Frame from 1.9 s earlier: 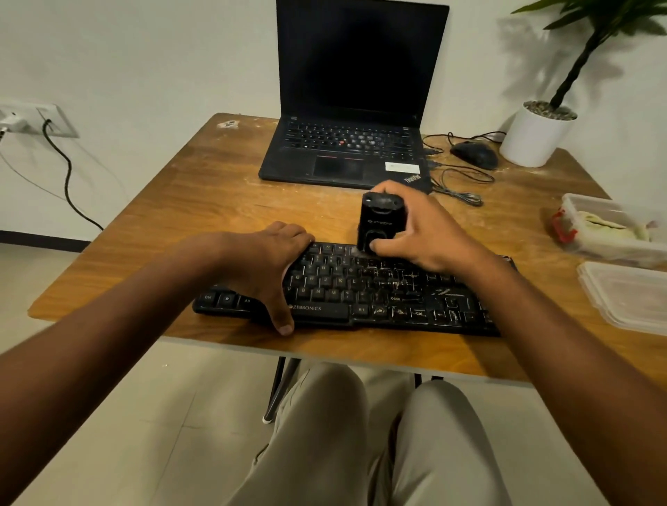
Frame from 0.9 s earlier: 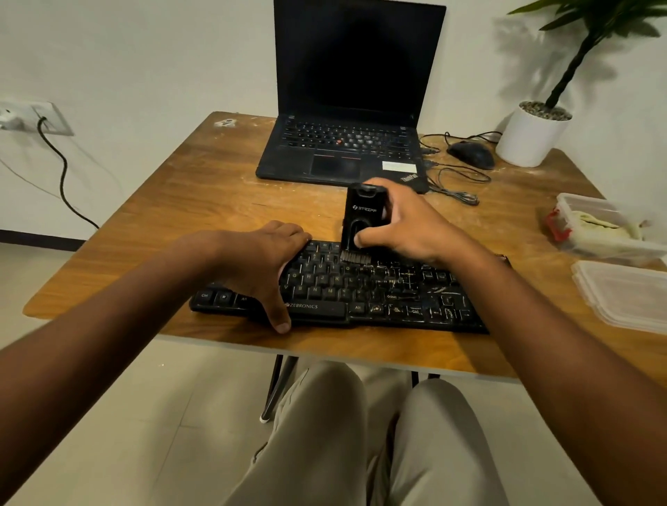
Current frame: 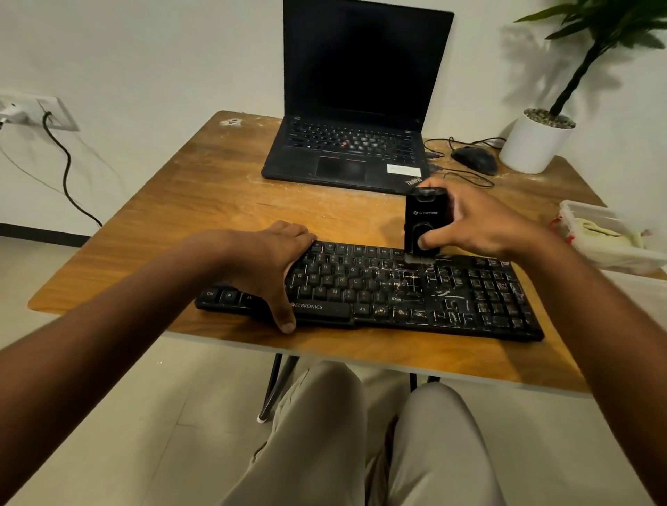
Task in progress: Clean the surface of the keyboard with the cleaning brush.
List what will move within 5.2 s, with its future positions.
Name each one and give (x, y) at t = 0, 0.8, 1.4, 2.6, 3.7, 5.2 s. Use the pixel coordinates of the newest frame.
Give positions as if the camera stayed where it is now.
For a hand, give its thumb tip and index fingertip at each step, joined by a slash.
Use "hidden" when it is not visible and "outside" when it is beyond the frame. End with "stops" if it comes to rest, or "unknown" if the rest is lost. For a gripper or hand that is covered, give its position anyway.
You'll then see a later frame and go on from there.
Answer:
black cleaning brush: (427, 222) (371, 243) (377, 243) (390, 240) (411, 250) (419, 245)
right hand: (421, 246)/(410, 200) (364, 266)/(352, 227) (369, 266)/(358, 230) (379, 266)/(372, 221) (399, 277)/(391, 241) (389, 257)/(410, 239)

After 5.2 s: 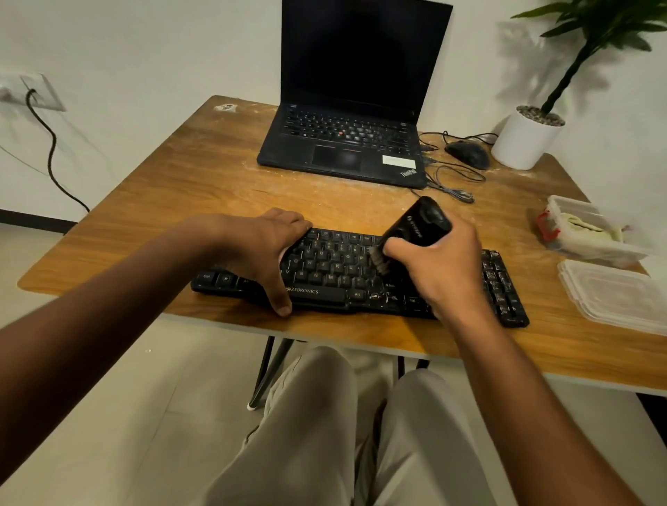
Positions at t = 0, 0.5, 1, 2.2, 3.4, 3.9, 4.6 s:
black cleaning brush: (414, 233) (420, 233) (421, 233) (377, 249) (393, 287) (391, 272) (388, 281)
right hand: (384, 243)/(405, 227) (392, 248)/(414, 221) (399, 252)/(417, 215) (364, 280)/(366, 232) (381, 312)/(369, 271) (375, 297)/(368, 253) (377, 307)/(363, 265)

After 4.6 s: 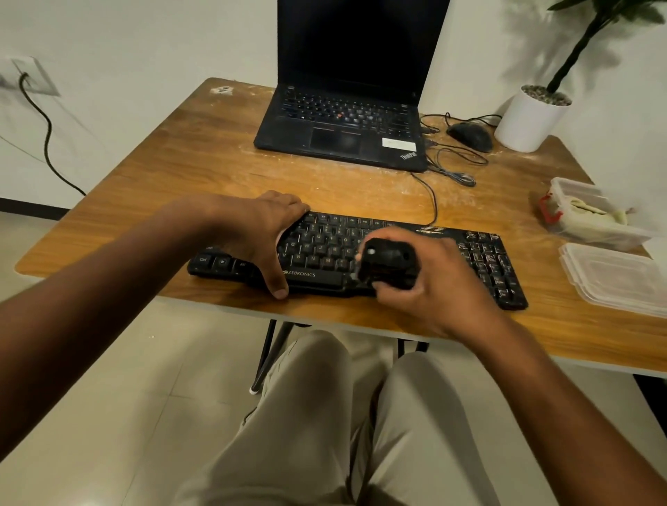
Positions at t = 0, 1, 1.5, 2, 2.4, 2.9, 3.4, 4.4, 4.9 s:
black cleaning brush: (386, 264) (398, 260) (410, 214) (484, 196) (446, 197) (446, 198) (450, 199) (448, 205) (443, 191)
left hand: (282, 293)/(310, 203) (284, 292)/(311, 204) (283, 294)/(311, 203) (282, 291)/(312, 203) (370, 300)/(384, 219) stops
right hand: (375, 290)/(361, 247) (383, 286)/(378, 243) (386, 236)/(404, 199) (452, 205)/(474, 191) (422, 200)/(440, 194) (419, 208)/(438, 197) (423, 207)/(443, 200) (434, 228)/(432, 191) (428, 214)/(432, 176)

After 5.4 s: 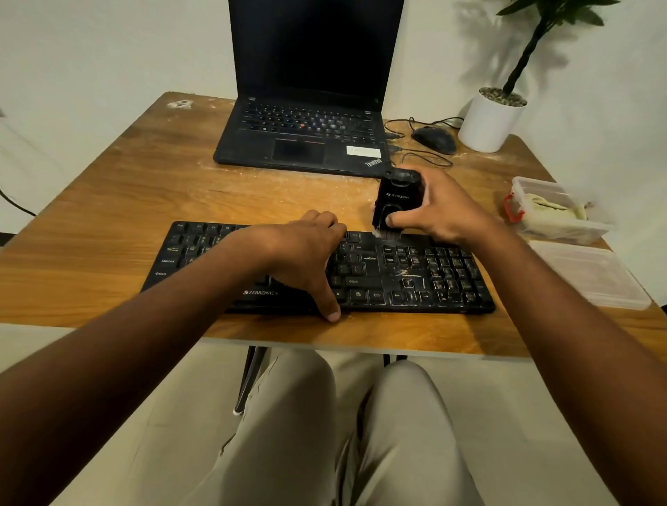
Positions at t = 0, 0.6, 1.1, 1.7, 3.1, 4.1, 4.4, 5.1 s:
black cleaning brush: (398, 200) (402, 205) (419, 208) (404, 207) (436, 203) (449, 215) (414, 225) (435, 205)
right hand: (389, 223)/(384, 187) (394, 227)/(388, 189) (410, 232)/(401, 194) (395, 230)/(394, 189) (410, 220)/(425, 200) (423, 225)/(442, 223) (390, 235)/(406, 231) (413, 224)/(426, 198)

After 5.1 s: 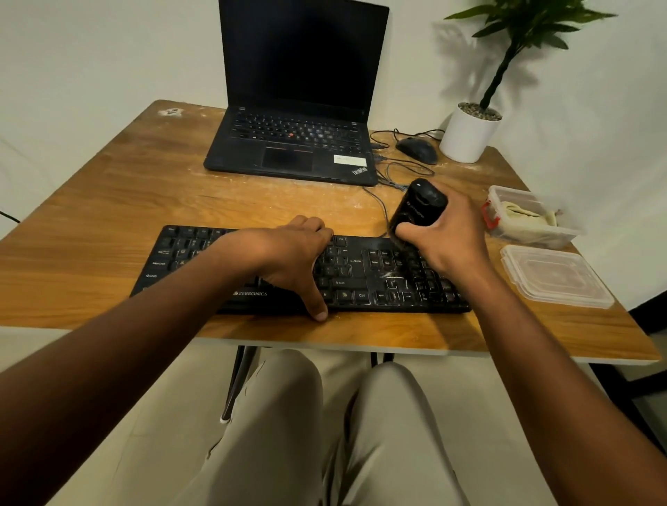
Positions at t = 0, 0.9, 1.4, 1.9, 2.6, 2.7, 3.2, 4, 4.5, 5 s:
black cleaning brush: (416, 210) (400, 216) (404, 219) (417, 253) (419, 241) (420, 255) (423, 269) (390, 268) (396, 243) (397, 245)
right hand: (396, 228)/(407, 203) (389, 238)/(389, 198) (396, 247)/(392, 203) (410, 276)/(402, 240) (410, 265)/(408, 225) (411, 281)/(404, 244) (413, 296)/(403, 258) (380, 295)/(368, 261) (374, 254)/(389, 234) (373, 249)/(394, 245)

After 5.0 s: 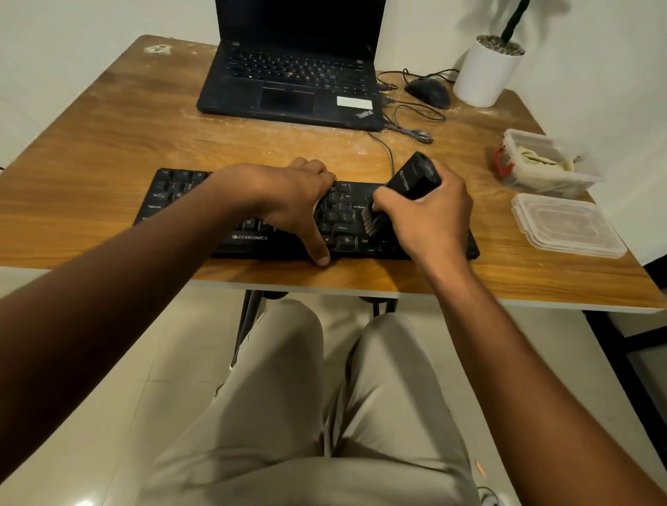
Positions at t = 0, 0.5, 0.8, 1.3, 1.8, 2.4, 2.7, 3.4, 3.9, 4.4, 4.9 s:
black cleaning brush: (403, 187) (406, 197) (435, 180) (436, 177) (433, 188) (430, 208) (439, 158) (388, 162) (391, 166) (491, 153) (452, 193)
left hand: (322, 262)/(334, 180) (322, 262)/(334, 180) (324, 262)/(334, 179) (323, 261)/(333, 179) (322, 262)/(332, 178) (322, 264)/(332, 178) (323, 265)/(333, 180) (324, 262)/(333, 176) (323, 261)/(333, 177) (364, 260)/(372, 172) (385, 260)/(383, 188)
right hand: (377, 191)/(400, 187) (376, 217)/(394, 194) (406, 192)/(427, 175) (407, 187)/(427, 177) (407, 197)/(429, 190) (401, 224)/(417, 213) (412, 166)/(429, 160) (363, 171)/(381, 161) (366, 179)/(386, 174) (456, 162)/(475, 152) (422, 212)/(443, 203)

